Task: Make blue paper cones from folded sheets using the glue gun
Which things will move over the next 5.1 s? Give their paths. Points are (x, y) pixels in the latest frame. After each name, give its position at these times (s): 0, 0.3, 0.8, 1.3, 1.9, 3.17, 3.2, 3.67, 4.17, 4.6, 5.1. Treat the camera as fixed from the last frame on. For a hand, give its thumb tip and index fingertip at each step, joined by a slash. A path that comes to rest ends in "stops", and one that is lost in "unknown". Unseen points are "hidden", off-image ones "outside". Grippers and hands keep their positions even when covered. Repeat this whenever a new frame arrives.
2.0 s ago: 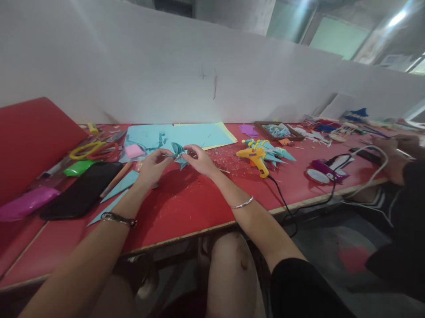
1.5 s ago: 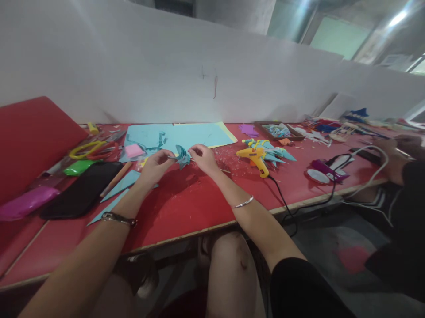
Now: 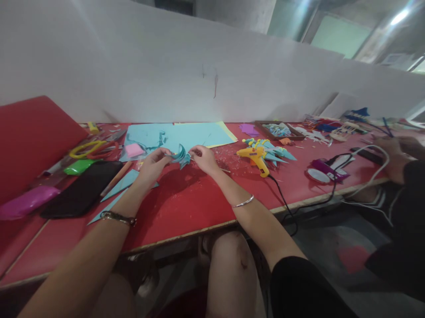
curled blue paper piece: (179, 155) (179, 156) (187, 171) (187, 171) (188, 170) (189, 178) (189, 179) (202, 185) (201, 185) (186, 190) (186, 188)
curled blue paper piece: (185, 161) (184, 162) (184, 158) (183, 158) (181, 159) (174, 159) (174, 159) (176, 158) (175, 158) (175, 158) (170, 157)
left hand: (174, 159)/(170, 156) (172, 158)/(170, 156) (183, 170)/(183, 168) (180, 167)/(181, 166) (183, 174)/(184, 173) (182, 175)/(187, 178) (182, 175)/(187, 178) (191, 178)/(194, 174) (199, 188)/(198, 183) (198, 188)/(183, 187) (194, 196)/(195, 188)
right hand: (190, 153)/(189, 154) (187, 156)/(189, 160) (186, 161)/(187, 158) (187, 162)/(186, 161) (186, 158)/(186, 158) (180, 157)/(180, 159) (180, 157)/(180, 159) (181, 161)/(180, 159) (179, 163)/(179, 163) (177, 164)/(177, 155) (178, 167)/(172, 162)

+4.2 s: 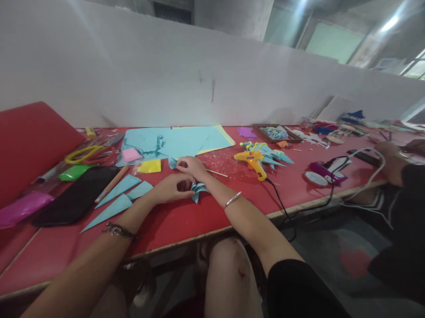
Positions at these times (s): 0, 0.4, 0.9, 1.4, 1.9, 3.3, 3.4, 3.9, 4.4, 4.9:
curled blue paper piece: (199, 190) (183, 195) (183, 193) (180, 184) (162, 170) (165, 174) (166, 174) (177, 183) (174, 185) (181, 182)
curled blue paper piece: (173, 163) (172, 162) (168, 162) (169, 162) (177, 165) (174, 165) (177, 163) (181, 165) stops
left hand: (196, 193)/(195, 188) (195, 193)/(180, 192) (191, 201)/(192, 193) (190, 186)/(188, 184) (169, 159)/(173, 161) (171, 164)/(172, 166) (171, 163)/(171, 165) (173, 166)/(178, 168) (172, 191)/(173, 181) (176, 185)/(176, 178)
right hand: (177, 167)/(177, 167) (175, 168)/(175, 159) (175, 171)/(170, 166) (173, 166)/(171, 164) (184, 165)/(176, 160) (178, 166)/(178, 168) (182, 167)/(180, 165) (184, 166)/(182, 163) stops

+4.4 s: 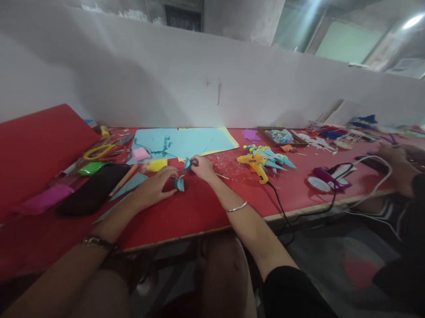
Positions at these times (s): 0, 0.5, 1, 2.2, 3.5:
curled blue paper piece: (179, 184) (186, 181) (188, 181) (186, 179) (189, 193)
left hand: (177, 189)/(178, 180) (181, 184)/(182, 177) (178, 184)/(183, 177) (181, 184)/(180, 190) (177, 196)/(179, 197)
right hand: (190, 166)/(189, 163) (190, 167)/(189, 164) (191, 167)/(188, 164) (191, 167)/(188, 165) (185, 199)/(183, 193)

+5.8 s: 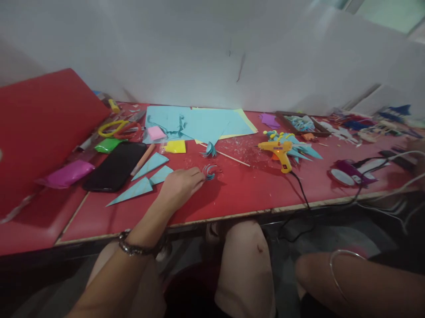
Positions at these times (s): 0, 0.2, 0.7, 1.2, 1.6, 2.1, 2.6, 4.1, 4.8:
yellow glue gun: (279, 150) (279, 150) (279, 150) (282, 145) (242, 161) (233, 164) (232, 164) (230, 161) (230, 158)
left hand: (202, 180)/(200, 182) (202, 179)/(199, 182) (194, 177)/(193, 180) (196, 180)/(195, 183) (192, 177)/(195, 178) stops

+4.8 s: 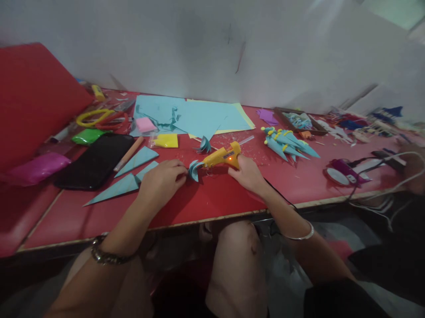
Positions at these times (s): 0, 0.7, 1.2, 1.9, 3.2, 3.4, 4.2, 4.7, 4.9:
curled blue paper piece: (195, 170) (195, 170) (193, 170) (193, 169) (184, 163) (182, 168) (183, 173) (191, 146) (194, 145)
curled blue paper piece: (205, 144) (205, 144) (205, 144) (205, 144) (205, 144) (205, 144) (203, 145) (195, 143) (202, 144)
yellow glue gun: (226, 155) (225, 155) (238, 149) (273, 146) stops
left hand: (183, 175)/(185, 177) (184, 175)/(186, 177) (184, 174)/(186, 177) (186, 177)/(187, 170) (181, 171)/(181, 173) (176, 178)/(175, 178) (173, 180)/(175, 181) (181, 151)/(181, 154) (184, 144)/(183, 146)
right hand: (230, 168)/(231, 165) (230, 165)/(230, 162) (239, 162)/(241, 157) (272, 159)/(272, 152) (243, 161)/(240, 162) (219, 151)/(217, 148) (207, 148)/(205, 145) (199, 145)/(196, 143) (205, 142)/(205, 143)

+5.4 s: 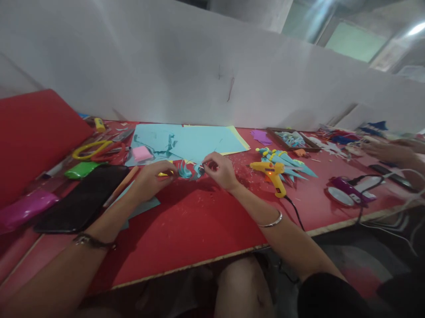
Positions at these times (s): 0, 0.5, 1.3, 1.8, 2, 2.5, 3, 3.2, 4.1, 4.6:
curled blue paper piece: (185, 171) (187, 175) (188, 177) (189, 180) (190, 181) (190, 181) (189, 181) (189, 181) (187, 175) (186, 173)
curled blue paper piece: (199, 170) (196, 172) (194, 176) (195, 178) (194, 177) (194, 178) (192, 178) (193, 177) (190, 172) (189, 171)
left hand: (174, 175)/(177, 177) (179, 176)/(180, 180) (178, 180)/(180, 180) (184, 183)/(182, 182) (186, 181)/(183, 181) (186, 181)/(184, 183) (185, 180)/(183, 182) (184, 180)/(183, 182) (184, 178)/(184, 180) (179, 177)/(183, 178)
right hand: (204, 165)/(203, 166) (201, 166)/(202, 169) (199, 172)/(200, 173) (199, 176)/(201, 178) (197, 179)/(201, 180) (197, 177)/(196, 180) (195, 177)/(194, 180) (194, 178)/(191, 179) (194, 172)/(193, 174) (195, 172)/(194, 176)

